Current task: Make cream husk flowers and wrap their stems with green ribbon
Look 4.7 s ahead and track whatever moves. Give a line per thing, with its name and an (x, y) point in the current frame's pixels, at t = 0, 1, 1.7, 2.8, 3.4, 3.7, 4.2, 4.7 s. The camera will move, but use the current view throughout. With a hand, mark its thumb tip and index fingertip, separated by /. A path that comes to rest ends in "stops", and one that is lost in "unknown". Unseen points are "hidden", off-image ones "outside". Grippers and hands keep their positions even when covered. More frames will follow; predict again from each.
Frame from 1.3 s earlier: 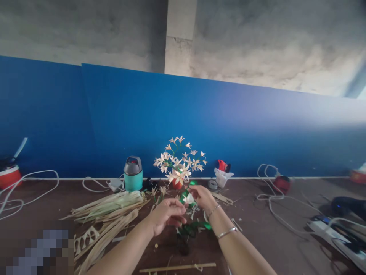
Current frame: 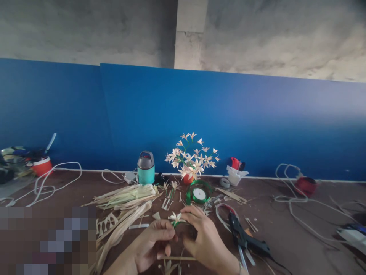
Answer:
cream husk flower on a thin stem: (176, 219) (180, 226) (169, 209) (175, 215) (177, 219) (176, 219) stops
green satin ribbon trailing from a spool: (186, 206) (193, 213) (178, 223) (186, 210) stops
left hand: (176, 232)/(171, 236) (179, 239)/(173, 238) (171, 220)/(168, 225) (178, 228)/(172, 233) (180, 232)/(174, 238) (180, 234)/(173, 238) (179, 232)/(172, 240) (176, 229)/(173, 239)
right hand: (191, 237)/(178, 220) (176, 229)/(182, 242) (180, 228)/(181, 227) (176, 221)/(181, 226) (175, 225)/(182, 229) (175, 225)/(182, 229) (176, 226)/(181, 230) (176, 228)/(177, 229)

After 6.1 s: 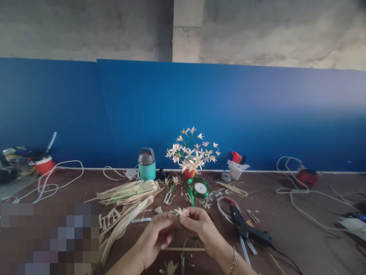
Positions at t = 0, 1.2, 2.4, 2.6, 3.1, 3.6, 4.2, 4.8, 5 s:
cream husk flower on a thin stem: (181, 213) (177, 214) (175, 216) (177, 213) (175, 213) stops

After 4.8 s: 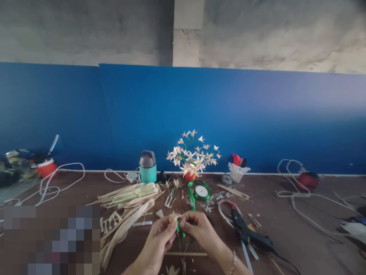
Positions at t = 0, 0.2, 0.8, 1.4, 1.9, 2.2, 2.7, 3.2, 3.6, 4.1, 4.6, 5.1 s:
left hand: (177, 220)/(179, 225) (177, 221)/(178, 227) (175, 220)/(174, 229) (178, 225)/(175, 234) (178, 224)/(176, 225) (178, 223)/(176, 226) (179, 223)/(175, 229) (178, 221)/(176, 226) (177, 221)/(175, 229) (175, 222)/(173, 231) (176, 222)/(175, 231) (177, 219)/(177, 230)
right hand: (178, 222)/(183, 229) (177, 224)/(180, 230) (184, 224)/(182, 223) (186, 226)/(184, 232) (185, 227)/(183, 230) (184, 228)/(182, 229) (186, 226)/(184, 230) (187, 225)/(184, 228) (184, 225)/(181, 229) (184, 228)/(179, 231) (181, 222)/(177, 227) (184, 220)/(181, 221)

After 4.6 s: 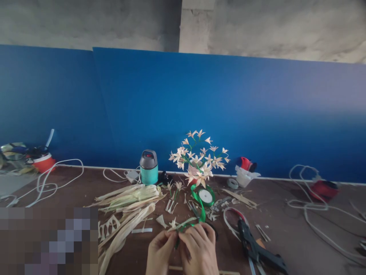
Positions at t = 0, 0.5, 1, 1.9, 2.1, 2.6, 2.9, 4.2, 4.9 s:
cream husk flower on a thin stem: (173, 225) (175, 225) (182, 229) (185, 231) (186, 234) (186, 233) (187, 233) (183, 230) (183, 232)
left hand: (178, 234)/(176, 242) (179, 231)/(178, 242) (182, 236)/(181, 247) (180, 247)/(178, 252) (180, 247)/(181, 253) (180, 246)/(180, 254) (180, 246)/(183, 253) (181, 246)/(179, 250) (181, 249)/(178, 251)
right hand: (184, 235)/(178, 241) (187, 232)/(183, 233) (183, 233)/(185, 246) (184, 239)/(188, 243) (182, 240)/(190, 247) (183, 237)/(188, 243) stops

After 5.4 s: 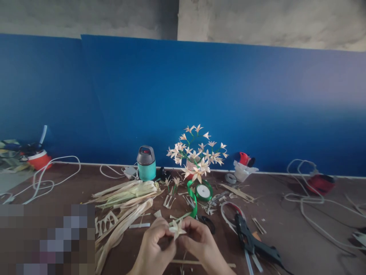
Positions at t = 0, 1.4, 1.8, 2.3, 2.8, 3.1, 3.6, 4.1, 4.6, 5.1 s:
cream husk flower on a thin stem: (177, 230) (177, 229) (177, 229) (176, 229) (180, 237) (182, 243) (183, 241) (182, 236) stops
left hand: (173, 237)/(174, 246) (171, 231)/(174, 236) (173, 233)/(174, 238) (176, 233)/(175, 243) (185, 247)/(181, 253) (189, 259)/(184, 261) (187, 254)/(185, 257) (179, 247)/(179, 253) (180, 241)/(179, 248) (182, 250)/(179, 247)
right hand: (179, 239)/(181, 236) (179, 242)/(182, 249) (181, 238)/(182, 247) (183, 231)/(184, 238) (182, 248)/(184, 245) (183, 258)/(185, 250) (179, 254)/(185, 250) (181, 246)/(186, 247) (179, 240)/(185, 241) (179, 241)/(185, 242)

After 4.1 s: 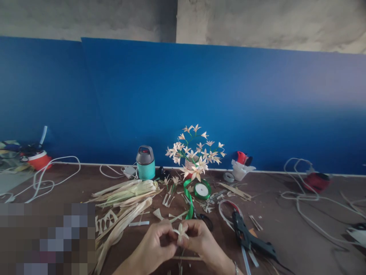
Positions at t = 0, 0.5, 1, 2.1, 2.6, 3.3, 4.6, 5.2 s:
cream husk flower on a thin stem: (181, 232) (182, 228) (181, 230) (180, 227) (179, 229) (179, 227) (178, 211) (180, 212)
green satin ribbon trailing from a spool: (190, 210) (189, 211) (189, 213) (190, 211) (189, 212) (189, 213) (179, 230) (178, 231)
left hand: (177, 243)/(177, 249) (178, 238)/(177, 245) (180, 246)/(177, 244) (181, 244)/(177, 245) (182, 247)/(177, 246) (183, 245)/(172, 249) (182, 225)/(177, 229) (183, 227)/(175, 232)
right hand: (179, 241)/(184, 243) (177, 237)/(183, 238) (178, 237)/(183, 239) (175, 234)/(181, 235) (180, 235)/(180, 237) (179, 234)/(181, 236) (182, 215)/(181, 222) (178, 221)/(181, 222)

